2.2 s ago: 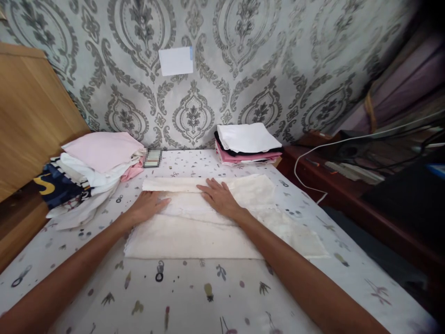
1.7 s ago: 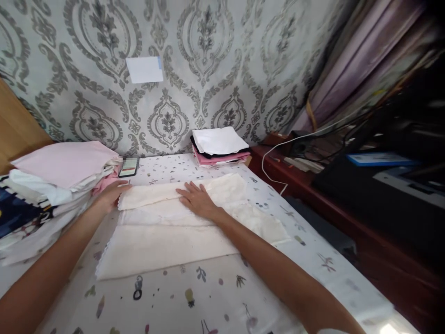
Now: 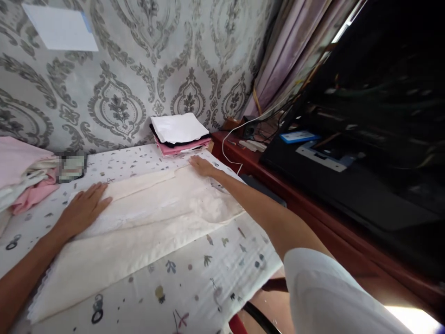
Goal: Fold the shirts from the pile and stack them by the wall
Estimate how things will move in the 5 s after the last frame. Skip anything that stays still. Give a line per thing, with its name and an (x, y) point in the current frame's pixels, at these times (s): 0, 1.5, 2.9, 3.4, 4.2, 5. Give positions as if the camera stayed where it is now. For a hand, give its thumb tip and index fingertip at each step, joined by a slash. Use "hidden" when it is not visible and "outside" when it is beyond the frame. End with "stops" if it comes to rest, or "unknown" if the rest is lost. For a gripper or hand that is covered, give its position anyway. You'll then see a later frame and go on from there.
cream shirt: (149, 213) (145, 215) (128, 222) (127, 227) stops
left hand: (108, 198)/(106, 184) (80, 187)/(76, 182) (128, 181)/(133, 180) (133, 177)/(142, 175) (160, 174)/(162, 165) (137, 182)/(139, 179)
right hand: (190, 160)/(190, 157) (145, 240)/(144, 224) (154, 247)/(148, 254) (137, 256)/(145, 256) (152, 243)/(145, 224) (186, 227)/(199, 232)

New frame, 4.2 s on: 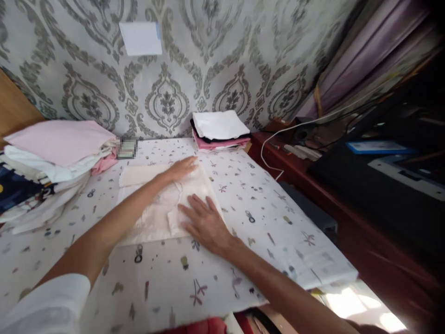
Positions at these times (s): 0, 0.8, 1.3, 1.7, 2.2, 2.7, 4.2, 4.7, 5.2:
cream shirt: (165, 204) (166, 202) (188, 202) (189, 201) (161, 193) (157, 196) (163, 208) (187, 182) (226, 114)
left hand: (196, 165)/(198, 158) (175, 169)/(177, 167) (197, 162)/(195, 162) unknown
right hand: (184, 221)/(179, 205) (216, 216)/(228, 224) (238, 204)/(241, 200) (233, 201)/(233, 193) (156, 230)/(141, 216) (147, 240)/(137, 236) (196, 200)/(203, 203) (223, 181)/(221, 179) (248, 102)/(249, 99)

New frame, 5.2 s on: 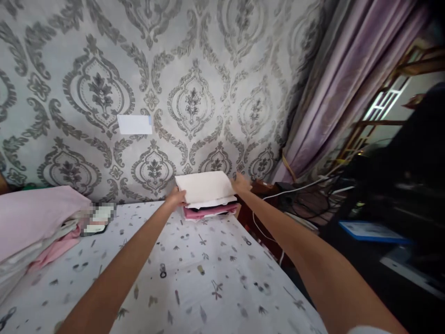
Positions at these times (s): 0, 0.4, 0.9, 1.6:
pink cartoon-print T-shirt: (35, 215) (35, 215) (35, 215) (17, 211)
left hand: (187, 187)/(182, 182) (177, 199)/(177, 197) (60, 281)/(70, 280) outside
right hand: (226, 175)/(227, 172) (195, 190)/(194, 183) (192, 186)/(192, 183) outside

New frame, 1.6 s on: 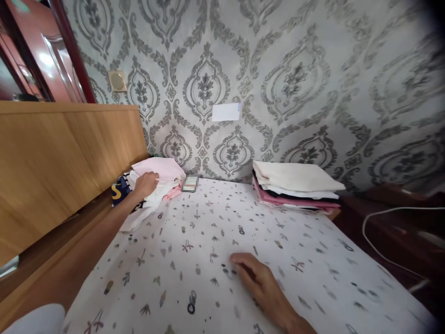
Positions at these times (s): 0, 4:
pink cartoon-print T-shirt: (159, 169) (221, 266)
right hand: (235, 264)/(228, 264) outside

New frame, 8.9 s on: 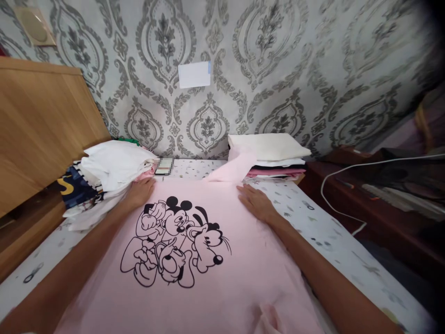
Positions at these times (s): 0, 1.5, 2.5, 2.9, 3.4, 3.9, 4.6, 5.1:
pink cartoon-print T-shirt: (184, 250) hidden (182, 246) (182, 247) (183, 252) (183, 252) (177, 259) (174, 262)
left hand: (154, 187)/(157, 182) (168, 197)/(172, 194) (168, 197)/(172, 194) (168, 197)/(173, 193) (168, 197)/(173, 191) (150, 193)/(154, 189) outside outside

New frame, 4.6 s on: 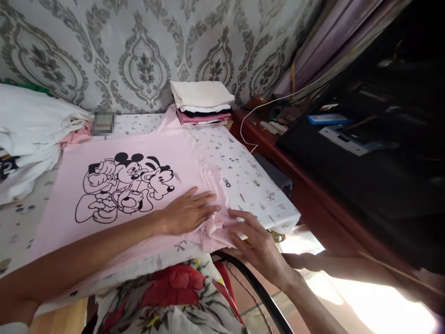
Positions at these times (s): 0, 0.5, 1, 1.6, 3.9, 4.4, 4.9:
pink cartoon-print T-shirt: (136, 192) (133, 195) (132, 197) (139, 195) (144, 196) (140, 196) (138, 204)
left hand: (209, 217)/(219, 207) (209, 215)/(217, 209) (214, 235)/(221, 217) (151, 218)/(158, 218) unknown
right hand: (233, 233)/(225, 232) (228, 250)/(220, 247) (248, 301)/(239, 296) (210, 277)/(204, 263) (166, 96)/(166, 99) (193, 134)/(194, 136) (208, 177)/(202, 177)

